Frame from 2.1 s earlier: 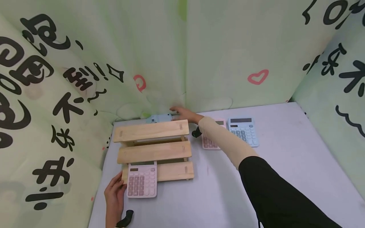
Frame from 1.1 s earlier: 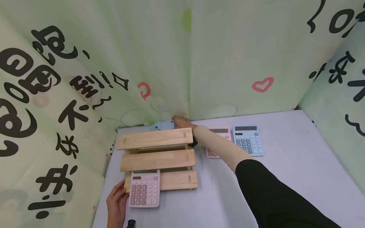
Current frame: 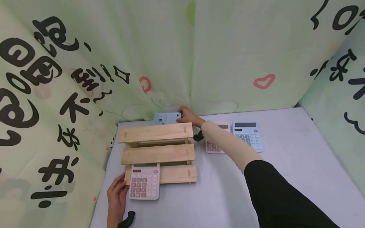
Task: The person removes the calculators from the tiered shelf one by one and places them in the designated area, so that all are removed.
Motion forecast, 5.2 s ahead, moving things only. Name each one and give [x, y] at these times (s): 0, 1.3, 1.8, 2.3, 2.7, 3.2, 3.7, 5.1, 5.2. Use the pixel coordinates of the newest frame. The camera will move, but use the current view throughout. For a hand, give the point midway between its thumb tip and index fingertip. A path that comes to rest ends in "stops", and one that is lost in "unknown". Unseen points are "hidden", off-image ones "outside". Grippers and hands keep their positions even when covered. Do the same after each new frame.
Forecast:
light blue calculator: [167, 118] [193, 122] [195, 124] [194, 128] [186, 125] [176, 121] [189, 118] [231, 122] [235, 123]
right hand: [182, 116] [195, 122] [196, 125] [200, 123] [199, 123] [201, 122] [207, 118] [250, 129] [254, 131]

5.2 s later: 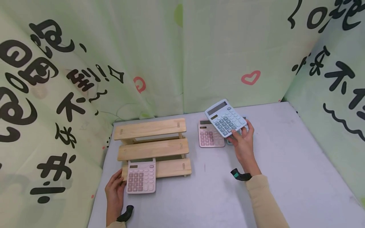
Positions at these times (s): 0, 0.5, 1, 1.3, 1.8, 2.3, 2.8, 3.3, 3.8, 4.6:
light blue calculator: [225, 118] [246, 121] [260, 124] [264, 125] [268, 126] [266, 126] stops
right hand: [243, 124] [262, 130] [275, 134] [279, 135] [281, 135] [279, 134] [278, 135] [278, 136] [280, 137] [283, 138]

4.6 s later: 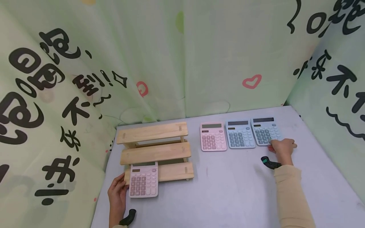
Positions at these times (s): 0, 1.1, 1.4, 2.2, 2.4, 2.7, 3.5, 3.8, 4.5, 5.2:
right hand: [285, 141] [275, 148] [269, 152] [245, 158] [240, 159] [232, 161] [217, 165] [212, 167] [199, 175] [194, 180]

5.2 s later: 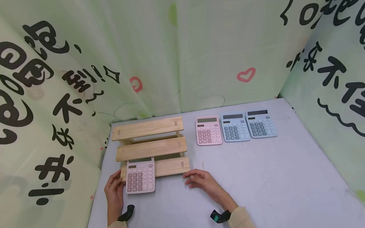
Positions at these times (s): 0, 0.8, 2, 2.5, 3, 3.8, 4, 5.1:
right hand: [191, 174] [189, 175] [175, 178] [168, 179] [164, 179] [159, 180] stops

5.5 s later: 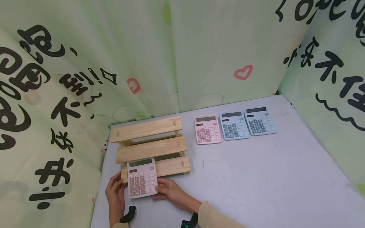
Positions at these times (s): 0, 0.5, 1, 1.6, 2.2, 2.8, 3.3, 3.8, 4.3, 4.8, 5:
pink calculator: [143, 179] [144, 182] [145, 184] [150, 181] [155, 178] [164, 175] [168, 176] [177, 176] [188, 173] [198, 169] [201, 167]
right hand: [159, 182] [161, 185] [163, 188] [167, 185] [171, 183] [180, 179] [185, 180] [194, 179] [204, 176] [214, 173] [218, 171]

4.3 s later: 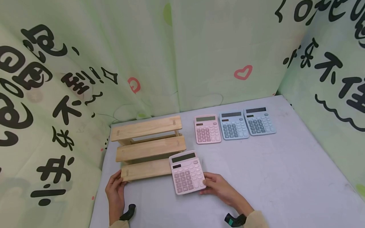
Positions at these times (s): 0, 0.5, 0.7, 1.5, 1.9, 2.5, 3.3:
pink calculator: [187, 172] [197, 169] [200, 166] [210, 163] [212, 163] stops
right hand: [204, 176] [214, 173] [217, 171] [226, 167] [228, 168] [230, 169] [233, 172]

